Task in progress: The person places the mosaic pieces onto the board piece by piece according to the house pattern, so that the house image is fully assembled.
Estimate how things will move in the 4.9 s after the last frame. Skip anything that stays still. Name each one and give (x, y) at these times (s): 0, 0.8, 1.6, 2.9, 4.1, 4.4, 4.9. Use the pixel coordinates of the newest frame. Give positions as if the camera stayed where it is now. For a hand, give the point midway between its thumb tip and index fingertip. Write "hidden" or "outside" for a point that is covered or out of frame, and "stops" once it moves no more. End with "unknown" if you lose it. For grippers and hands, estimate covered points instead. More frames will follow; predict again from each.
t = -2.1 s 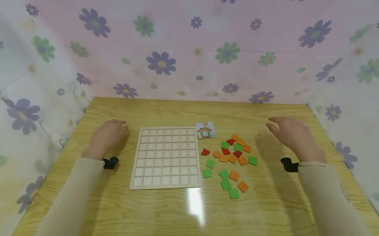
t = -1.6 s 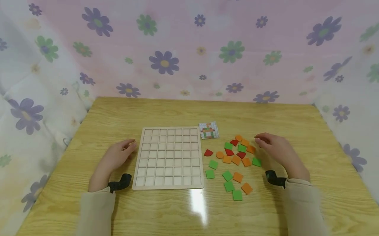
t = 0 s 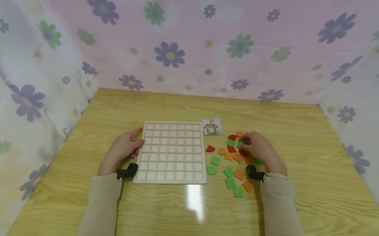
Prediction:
green square tile: (240, 144) (233, 139) (187, 146) (153, 171) (150, 175) stops
right hand: (243, 145) (233, 138) (189, 145) (155, 171) (152, 177) (154, 177) (158, 172)

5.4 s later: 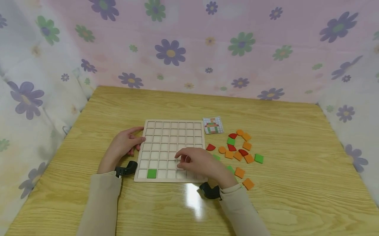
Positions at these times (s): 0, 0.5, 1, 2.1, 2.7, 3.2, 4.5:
green square tile: (231, 141) (231, 141) hidden (231, 142) (227, 144) (217, 139) (168, 157)
right hand: (180, 164) (204, 148) (226, 137) (236, 143) (232, 145) (220, 140) (171, 156)

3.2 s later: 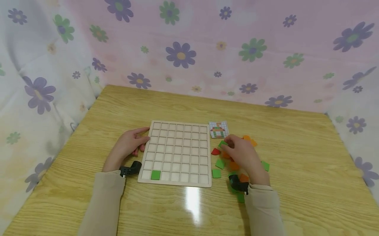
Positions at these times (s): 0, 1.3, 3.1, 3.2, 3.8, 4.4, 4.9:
green square tile: (223, 144) (173, 159) hidden (157, 165) stops
right hand: (226, 145) (175, 158) unknown

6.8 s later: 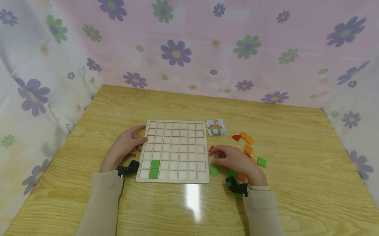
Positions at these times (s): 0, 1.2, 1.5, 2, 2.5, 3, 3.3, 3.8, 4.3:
green square tile: hidden (216, 160) (216, 160) (214, 159) (212, 161) (209, 148) (201, 147) (195, 150) (196, 147)
right hand: (214, 159) (220, 161) (219, 161) (218, 161) (217, 160) (212, 149) (205, 147) (198, 149) (199, 146)

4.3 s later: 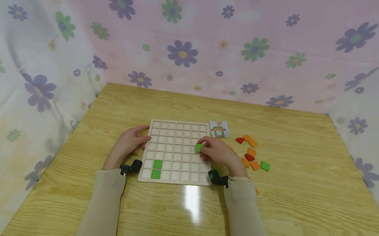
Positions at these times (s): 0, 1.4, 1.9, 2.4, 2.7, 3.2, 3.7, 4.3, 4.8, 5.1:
green square tile: (199, 148) (169, 147) (160, 152) (159, 154) stops
right hand: (202, 148) (171, 146) (164, 150) (163, 153) (163, 153) (163, 155) (163, 159) (166, 163) (186, 155) (209, 150)

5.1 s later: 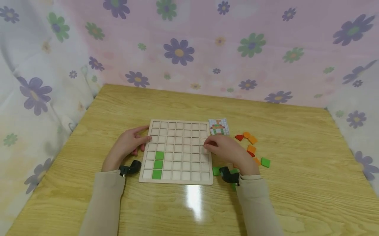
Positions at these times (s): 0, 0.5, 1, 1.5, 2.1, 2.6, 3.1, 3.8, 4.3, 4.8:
orange square tile: (252, 140) (252, 140) (252, 140) (252, 140) (246, 138) (241, 141) (224, 140) (192, 151) (182, 158) (173, 164)
right hand: (208, 148) (236, 138) (255, 136) (256, 140) (251, 140) (246, 141) (228, 137) (194, 149) (184, 155) (175, 161)

